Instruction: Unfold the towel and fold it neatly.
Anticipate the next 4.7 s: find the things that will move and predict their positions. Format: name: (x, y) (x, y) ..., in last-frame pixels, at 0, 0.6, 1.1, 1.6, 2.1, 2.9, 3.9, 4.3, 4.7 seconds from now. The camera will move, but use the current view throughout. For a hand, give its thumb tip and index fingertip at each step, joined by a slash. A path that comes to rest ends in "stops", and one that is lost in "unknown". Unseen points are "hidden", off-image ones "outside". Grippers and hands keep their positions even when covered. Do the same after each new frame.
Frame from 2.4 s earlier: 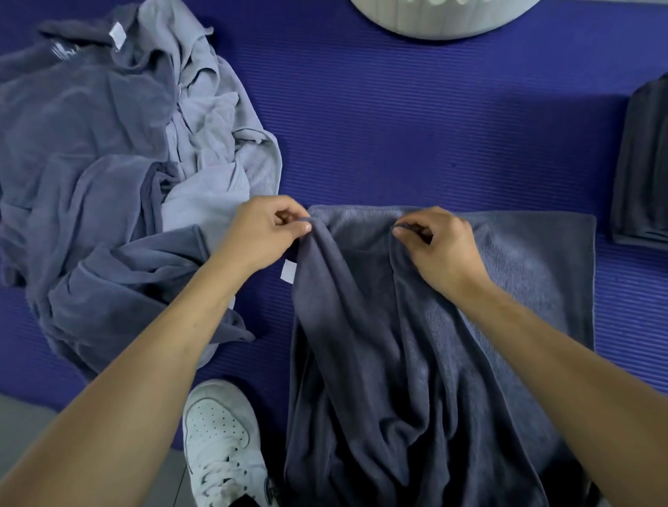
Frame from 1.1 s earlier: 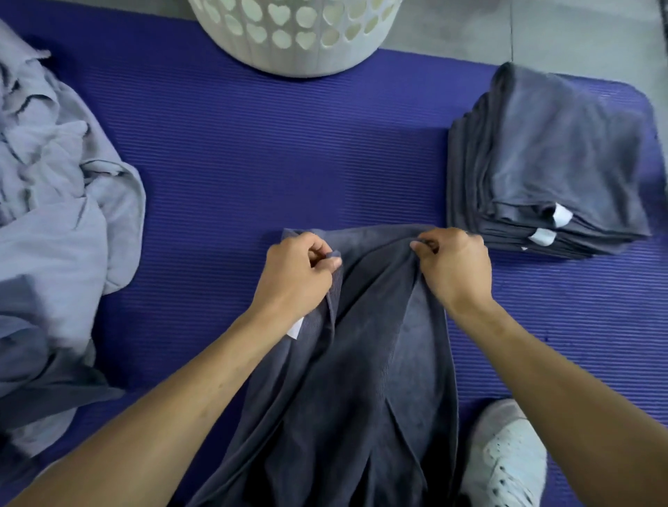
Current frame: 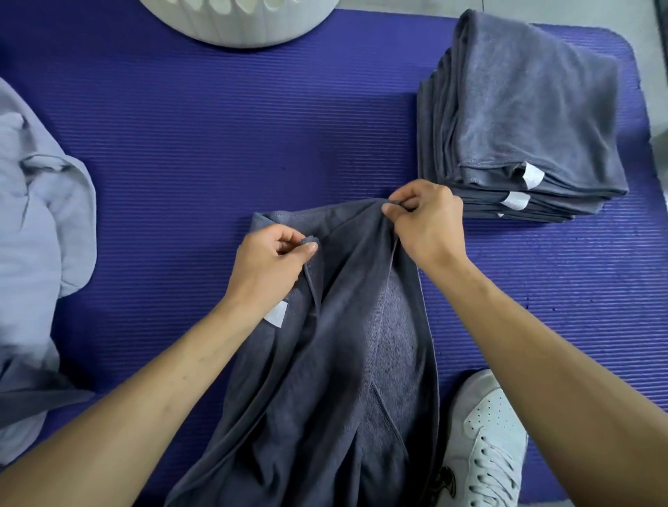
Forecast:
dark gray towel with white logo: (329, 366) (308, 359) (310, 365) outside (317, 310) (303, 327) (294, 367) (294, 367) (294, 358)
left hand: (313, 241)/(308, 243) (166, 273)/(164, 288) unknown
right hand: (388, 203)/(391, 203) (419, 230)/(417, 248) unknown

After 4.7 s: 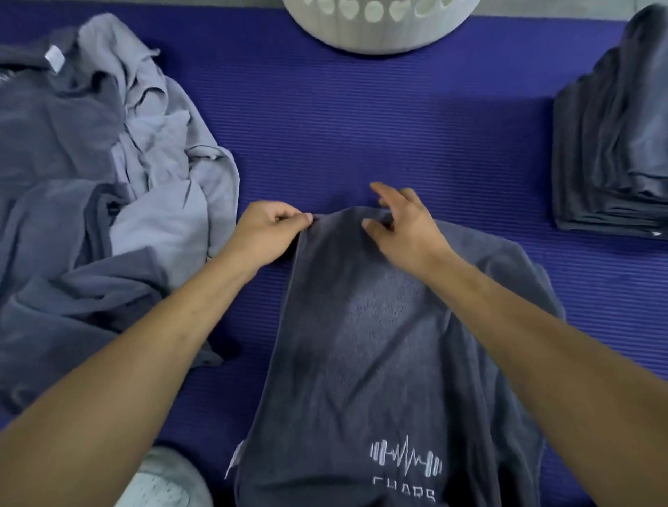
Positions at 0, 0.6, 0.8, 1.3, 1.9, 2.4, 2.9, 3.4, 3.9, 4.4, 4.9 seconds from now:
dark gray towel with white logo: (391, 361) (391, 348) (386, 347) (395, 361) (398, 367) (390, 364) (420, 408) (420, 408) (421, 407) (436, 435) (440, 460)
left hand: (313, 215)/(313, 226) (308, 191)/(299, 187) (296, 201)/(294, 198) (455, 265)/(459, 251) (451, 271)/(452, 247) (457, 277)/(456, 242) (515, 334)/(500, 309) outside outside outside outside
right hand: (367, 220)/(370, 188) (373, 216)/(372, 216) (389, 220)/(384, 211) (551, 277)/(547, 260) (598, 271)/(600, 282) (583, 257)/(587, 266) outside/(664, 411) outside outside outside outside

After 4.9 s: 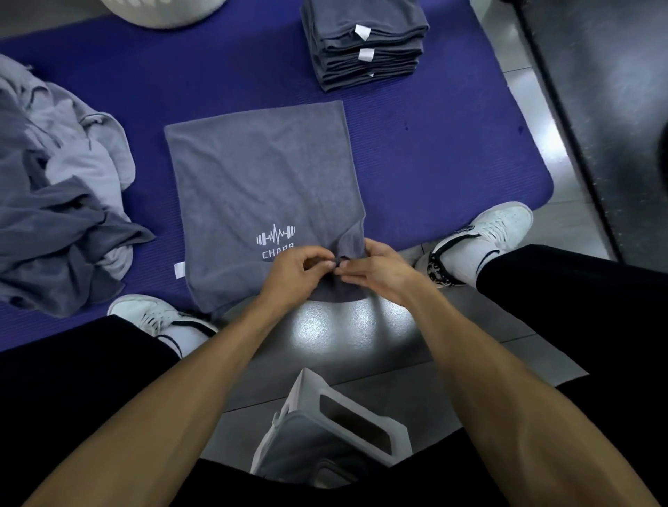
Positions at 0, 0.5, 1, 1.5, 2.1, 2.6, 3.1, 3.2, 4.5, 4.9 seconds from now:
dark gray towel with white logo: (269, 204) (266, 200) (265, 195) (264, 202) (266, 202) (265, 198) (260, 195) (258, 192) (250, 197) (251, 198)
left hand: (329, 264)/(333, 261) (299, 277)/(305, 265) (342, 273)/(341, 271) (341, 275)/(349, 269) (346, 275)/(356, 271) (321, 278)/(322, 273) (203, 307)/(206, 305) (197, 306)/(198, 307) (201, 315)/(201, 323) (204, 314)/(204, 323)
right hand: (339, 269)/(336, 252) (364, 292)/(366, 286) (363, 279)/(363, 275) (361, 273)/(360, 267) (363, 269)/(360, 266) (345, 266)/(349, 257) (277, 267)/(264, 273) (274, 269)/(261, 277) (277, 277)/(264, 281) (278, 279)/(267, 276)

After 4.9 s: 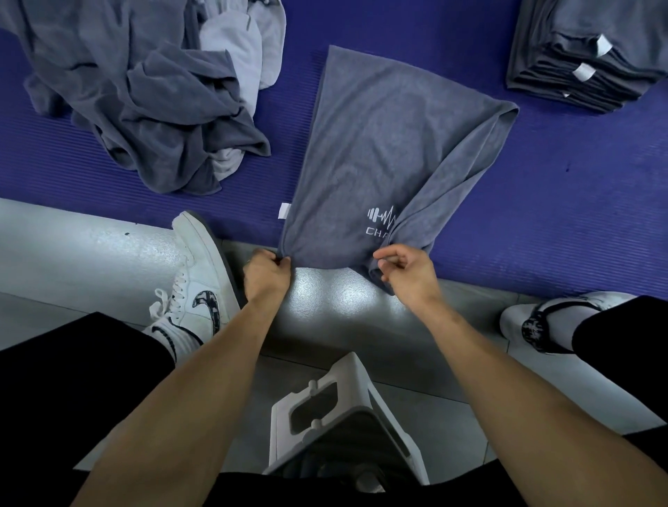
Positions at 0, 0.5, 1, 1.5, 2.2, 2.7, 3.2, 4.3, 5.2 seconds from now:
dark gray towel with white logo: (386, 165) (392, 169) (424, 178) (513, 235) (519, 335) outside (436, 259) (424, 225) (423, 225)
left hand: (286, 256)/(280, 264) (285, 260)/(287, 263) (325, 254)/(331, 234) (436, 149)/(448, 153) outside unknown
right hand: (383, 263)/(375, 256) (391, 263)/(383, 255) (418, 255)/(411, 236) (623, 216)/(605, 216) outside unknown

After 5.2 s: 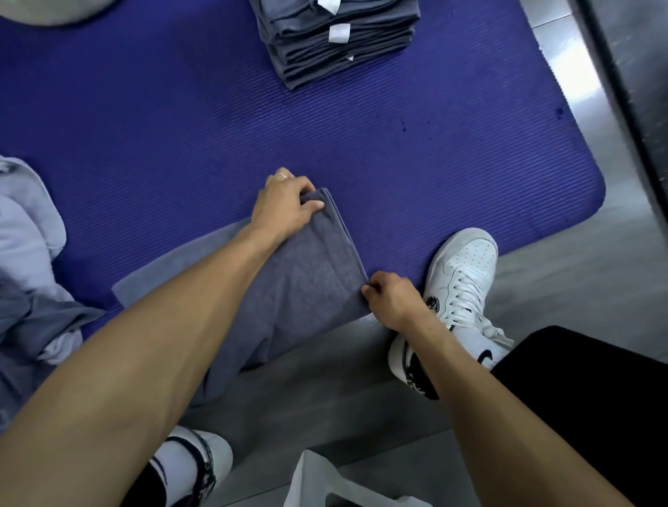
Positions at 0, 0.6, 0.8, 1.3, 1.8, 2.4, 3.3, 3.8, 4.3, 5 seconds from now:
dark gray towel with white logo: (287, 287) (217, 322) (185, 337) (34, 406) outside (9, 401) outside (215, 358) (241, 290) (248, 279)
left hand: (321, 200)/(312, 194) (214, 214)/(204, 204) (96, 252)/(79, 243) outside outside outside outside (140, 369)/(128, 388) (168, 258)/(165, 267) (187, 250)/(170, 248)
right hand: (365, 284)/(371, 296) (349, 292)/(360, 300) (329, 262)/(338, 262) (149, 185)/(164, 197) unknown

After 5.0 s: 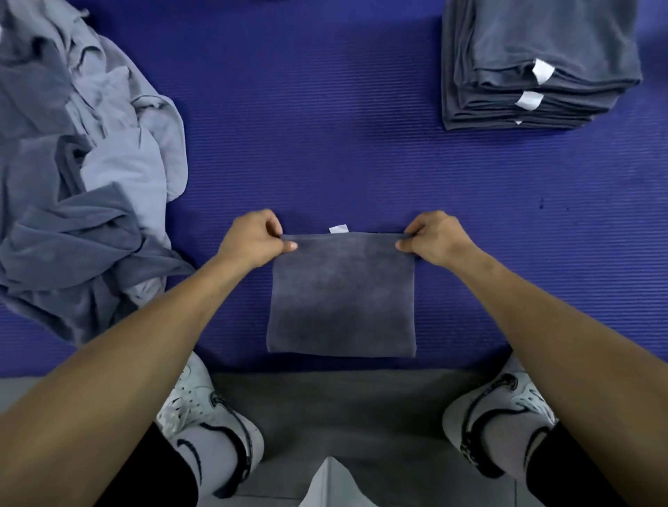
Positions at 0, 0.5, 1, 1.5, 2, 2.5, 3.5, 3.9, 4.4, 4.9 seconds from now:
dark gray towel with white logo: (342, 294) (351, 298) (456, 254) outside outside (557, 2) (542, 6) stops
left hand: (296, 244)/(282, 236) (306, 260)/(300, 249) (368, 208)/(369, 213) outside (486, 56)/(501, 43) (481, 97)/(487, 56) (542, 33)/outside (514, 18)/outside (295, 132)/(293, 134) (59, 300)/(71, 290)
right hand: (397, 243)/(404, 237) (413, 260)/(408, 258) (634, 216)/(635, 233) outside (643, 70)/(632, 55) (599, 129)/(606, 66) (571, 34)/outside (563, 24)/(570, 1) (391, 163)/(363, 153) (149, 286)/(143, 280)

